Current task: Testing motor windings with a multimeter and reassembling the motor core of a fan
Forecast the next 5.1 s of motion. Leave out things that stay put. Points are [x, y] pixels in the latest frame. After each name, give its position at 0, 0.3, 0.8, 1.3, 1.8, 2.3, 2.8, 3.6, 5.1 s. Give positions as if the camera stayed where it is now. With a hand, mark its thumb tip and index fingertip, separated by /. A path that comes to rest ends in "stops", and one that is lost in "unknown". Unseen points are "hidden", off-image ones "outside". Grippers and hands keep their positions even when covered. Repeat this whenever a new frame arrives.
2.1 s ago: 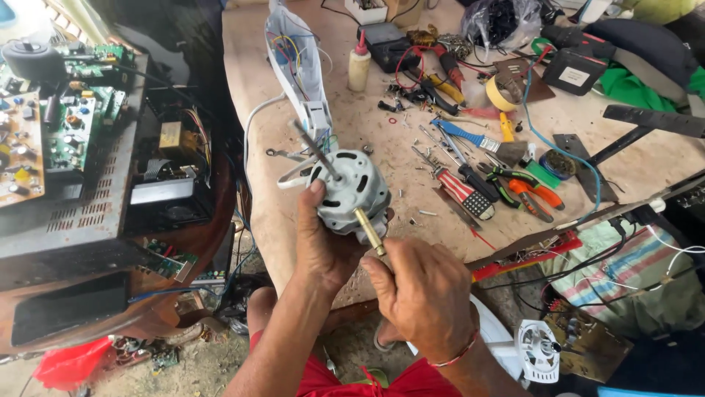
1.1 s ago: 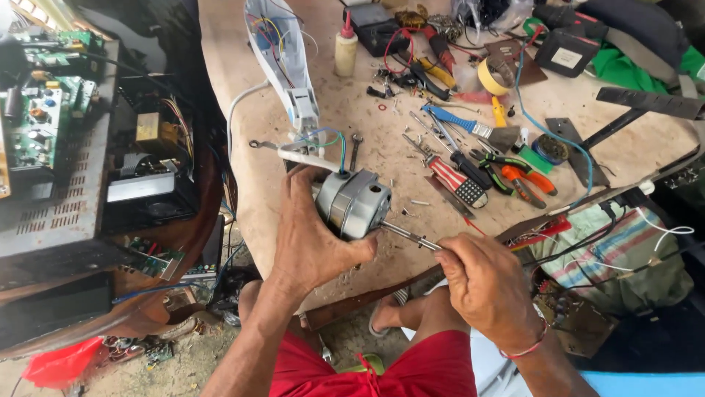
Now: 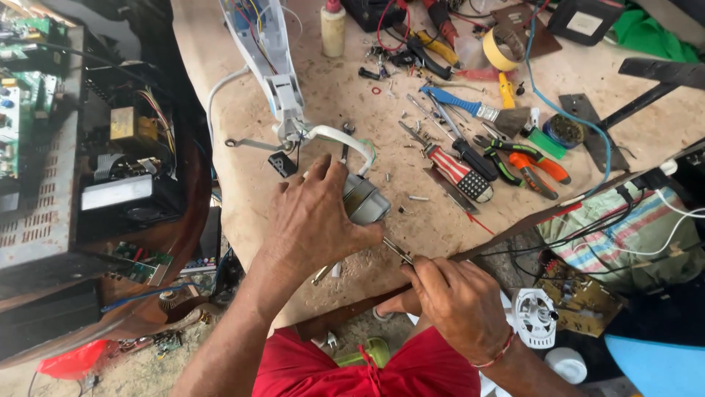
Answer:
grey metal fan motor with shaft: [359, 200] [362, 202] [357, 216] [360, 209] [361, 209] [359, 208] [359, 207] [360, 207] [339, 206]
American flag handle screwdriver: [457, 173] [457, 173] [457, 173] [457, 173] [457, 173] [457, 173] [457, 173] [457, 173] [494, 132]
left hand: [377, 233]/[341, 187] [384, 239]/[343, 195] [379, 251]/[334, 182] [380, 235]/[355, 182] [379, 230]/[358, 181] [373, 234]/[355, 181] [373, 232]/[355, 184] [375, 231]/[351, 181] [348, 233]/[314, 184]
right hand: [393, 278]/[423, 282] [414, 260]/[419, 302] [410, 279]/[414, 280] [399, 271]/[406, 255] [402, 258]/[412, 286] [398, 258]/[413, 282] [399, 260]/[406, 267] [416, 274]/[428, 289] [471, 108]/[468, 90]

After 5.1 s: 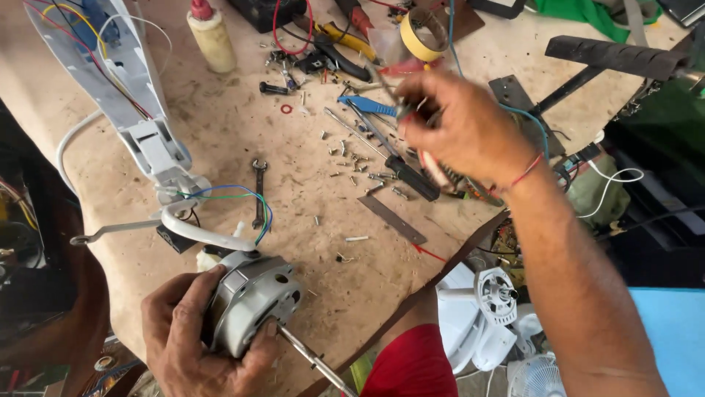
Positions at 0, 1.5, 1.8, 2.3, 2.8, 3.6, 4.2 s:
grey metal fan motor with shaft: [251, 302] [265, 338] [265, 338] [265, 338] hidden hidden hidden
American flag handle screwdriver: [427, 158] [348, 216] stops
small silver bolt: hidden [371, 317] [357, 318] [349, 320] [359, 344] [346, 315] [329, 305]
left hand: [272, 327]/[215, 273] [339, 384]/[315, 339] outside/[334, 360] outside/[321, 369] [338, 377]/[333, 355] [326, 329]/[317, 325] [316, 297]/[304, 295]
right hand: [397, 134]/[390, 111] [377, 324]/[383, 300] [368, 324]/[377, 302] [373, 327]/[365, 312] [384, 332]/[370, 310] [356, 319]/[355, 292] [333, 311]/[337, 303]

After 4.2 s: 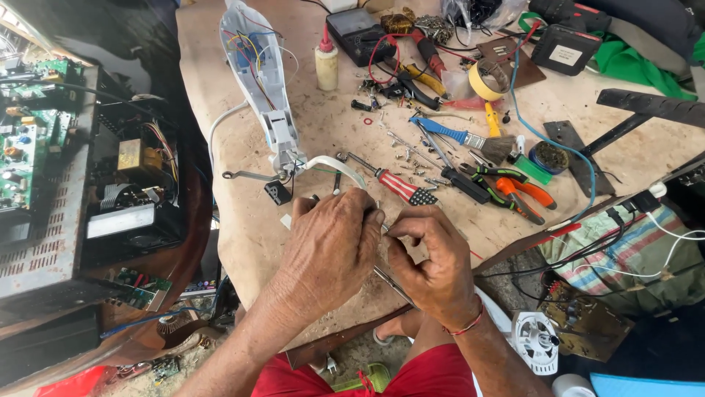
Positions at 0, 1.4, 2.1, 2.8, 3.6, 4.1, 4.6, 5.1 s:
small silver bolt: [386, 229] [383, 222] [395, 224] [366, 225] [362, 222] [366, 221] hidden hidden
left hand: [379, 217]/[369, 220] [375, 211]/[366, 214] [379, 215]/[372, 214] [354, 200]/[353, 202] [351, 199]/[350, 202] [347, 203]/[344, 205] [357, 204]/[350, 210] [367, 231]/[353, 218]
right hand: [387, 238]/[391, 230] [390, 229]/[389, 221] [395, 226]/[398, 214] [374, 229]/[377, 216] [371, 224]/[366, 218] [368, 223]/[364, 218] [370, 226]/[368, 221] [379, 230]/[376, 227]

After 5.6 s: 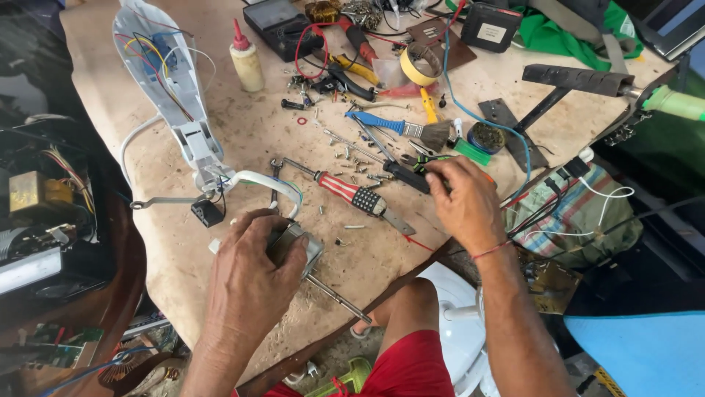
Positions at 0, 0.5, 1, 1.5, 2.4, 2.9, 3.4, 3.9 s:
grey metal fan motor with shaft: [293, 251] [288, 255] [291, 258] [282, 258] [286, 260] [287, 264] [287, 263] [289, 258]
American flag handle screwdriver: [349, 193] [345, 189] [354, 192] [332, 200] stops
yellow handle screwdriver: [428, 106] [428, 106] [428, 106] [428, 106] [420, 222] [381, 292] [368, 294] [379, 292]
left hand: [299, 243]/[286, 226] [289, 240]/[277, 223] [295, 237]/[279, 221] [280, 234]/[274, 222] [285, 238]/[278, 223] [281, 237]/[278, 240] [283, 235]/[279, 222] [289, 234]/[280, 222]
right hand: [427, 179]/[427, 168] [355, 209]/[362, 181] [362, 212]/[375, 186] [407, 123]/[406, 109] [438, 227]/[435, 211] [386, 303]/[394, 284] [379, 309]/[388, 290] [401, 314]/[411, 282]

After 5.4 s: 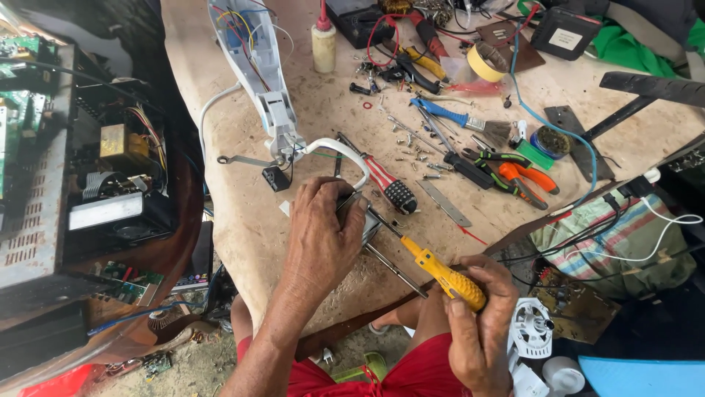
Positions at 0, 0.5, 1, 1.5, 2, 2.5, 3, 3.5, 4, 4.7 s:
yellow handle screwdriver: [442, 272] [442, 270] [443, 267] [444, 268] [442, 269] [434, 266] [430, 262] [421, 252] [418, 244] [467, 224]
left hand: [361, 202]/[352, 193] [357, 201]/[354, 193] [351, 197]/[354, 200] [353, 196]/[352, 198] [353, 198]/[353, 202] [352, 198]/[353, 200] [355, 202]/[353, 200] [360, 204]/[361, 186] [355, 203]/[354, 183] [362, 204]/[357, 175]
right hand: [461, 298]/[472, 270] [463, 295]/[469, 270] [470, 291]/[476, 264] [471, 291]/[481, 264] [467, 292]/[468, 269] [453, 277]/[442, 254] [449, 269]/[435, 253] [440, 268]/[420, 242] [426, 268]/[406, 232] [467, 240]/[456, 216]

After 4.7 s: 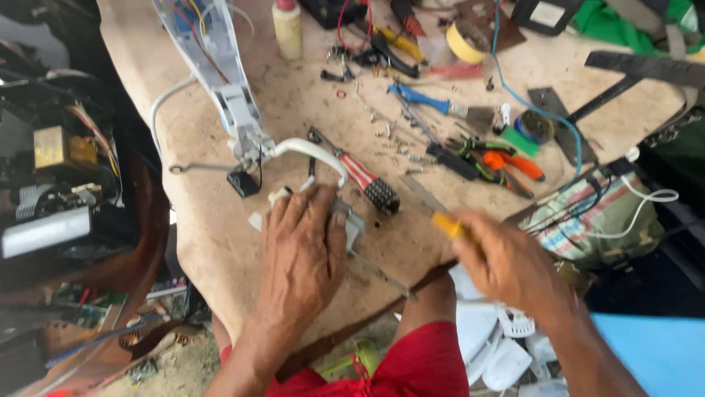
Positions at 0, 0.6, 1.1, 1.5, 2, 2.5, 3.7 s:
grey metal fan motor with shaft: [338, 228] [318, 244] [318, 244] [317, 243] [321, 235] [341, 245] [351, 257]
yellow handle screwdriver: [453, 227] [430, 187] [462, 205] stops
small silver bolt: hidden hidden [413, 181] [383, 285] [378, 252] [392, 266] [364, 278]
left hand: [337, 217]/[331, 183] [310, 311]/[273, 256] [326, 304]/[283, 248] [319, 296]/[275, 241] [311, 304]/[271, 238] [331, 282]/[320, 215] [352, 299]/[361, 279]
right hand: [453, 242]/[440, 216] [426, 176]/[421, 166] [422, 192]/[418, 184] [391, 296]/[392, 279] [391, 264]/[386, 258] [398, 273]/[396, 276] [378, 293]/[370, 283]

